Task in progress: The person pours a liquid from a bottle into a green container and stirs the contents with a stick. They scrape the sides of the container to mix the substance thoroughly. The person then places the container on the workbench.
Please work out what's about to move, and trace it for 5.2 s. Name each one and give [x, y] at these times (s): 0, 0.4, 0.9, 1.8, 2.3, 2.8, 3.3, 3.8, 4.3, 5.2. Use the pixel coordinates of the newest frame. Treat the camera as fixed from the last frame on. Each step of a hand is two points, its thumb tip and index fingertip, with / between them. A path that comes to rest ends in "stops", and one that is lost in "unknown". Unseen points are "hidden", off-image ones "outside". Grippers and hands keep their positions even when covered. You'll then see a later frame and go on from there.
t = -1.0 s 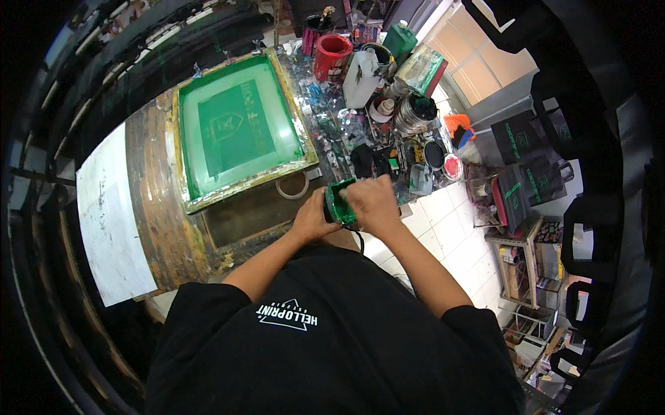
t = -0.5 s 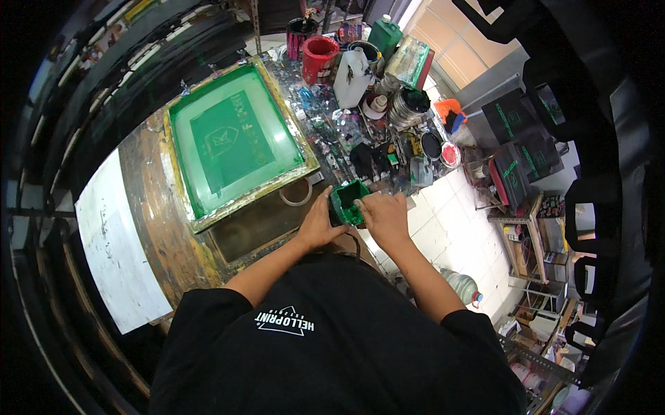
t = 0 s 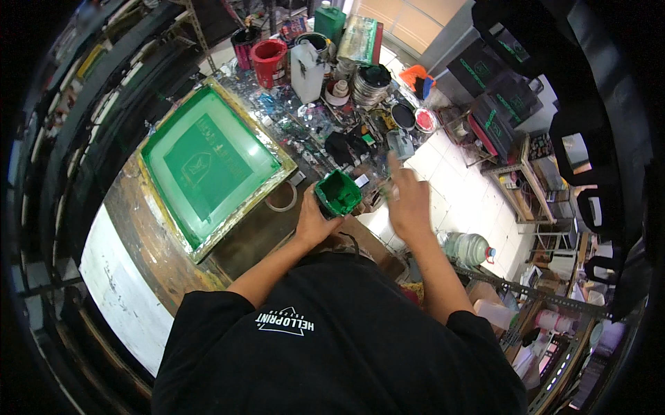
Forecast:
green ink container: [338, 195] [339, 194] [334, 171] [317, 99] stops
left hand: [345, 216]/[317, 182] [342, 215]/[321, 183] [342, 194]/[323, 165] [329, 123]/[298, 98] [313, 188]/[299, 167] [284, 241]/[276, 230] [272, 251]/[265, 246] [273, 250]/[265, 246] [262, 257]/[255, 255] [254, 259]/[252, 263]
right hand: [384, 185]/[393, 157] [407, 236]/[408, 237] [408, 262]/[408, 268] [420, 224]/[412, 226] [410, 178]/[393, 176] [392, 177]/[380, 172] [355, 152]/[354, 138] [359, 150]/[355, 146] [361, 145]/[361, 144] [339, 152]/[338, 147]

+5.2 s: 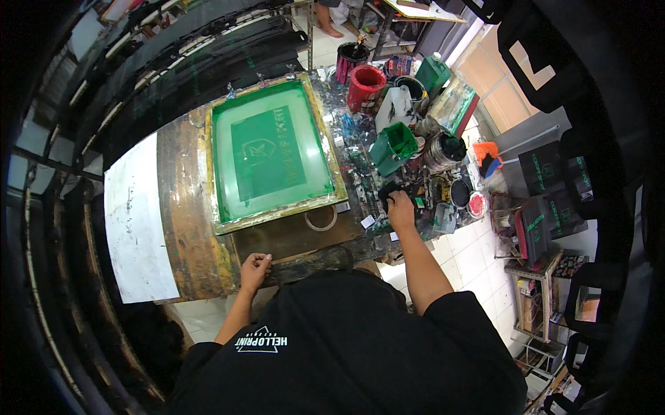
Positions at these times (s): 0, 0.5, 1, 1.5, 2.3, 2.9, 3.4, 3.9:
left hand: [269, 255]/[266, 258] [269, 254]/[268, 258] [270, 252]/[271, 258] [270, 252]/[270, 256] [267, 250]/[265, 255] [302, 265]/[300, 265] [348, 249]/[326, 253] [368, 253]/[345, 249]
right hand: [389, 200]/[391, 194] [390, 202]/[393, 197] [393, 199]/[396, 196] [393, 200]/[398, 200] [409, 234]/[417, 230] [393, 322]/[396, 323] [408, 303]/[412, 304] [416, 343]/[420, 345]

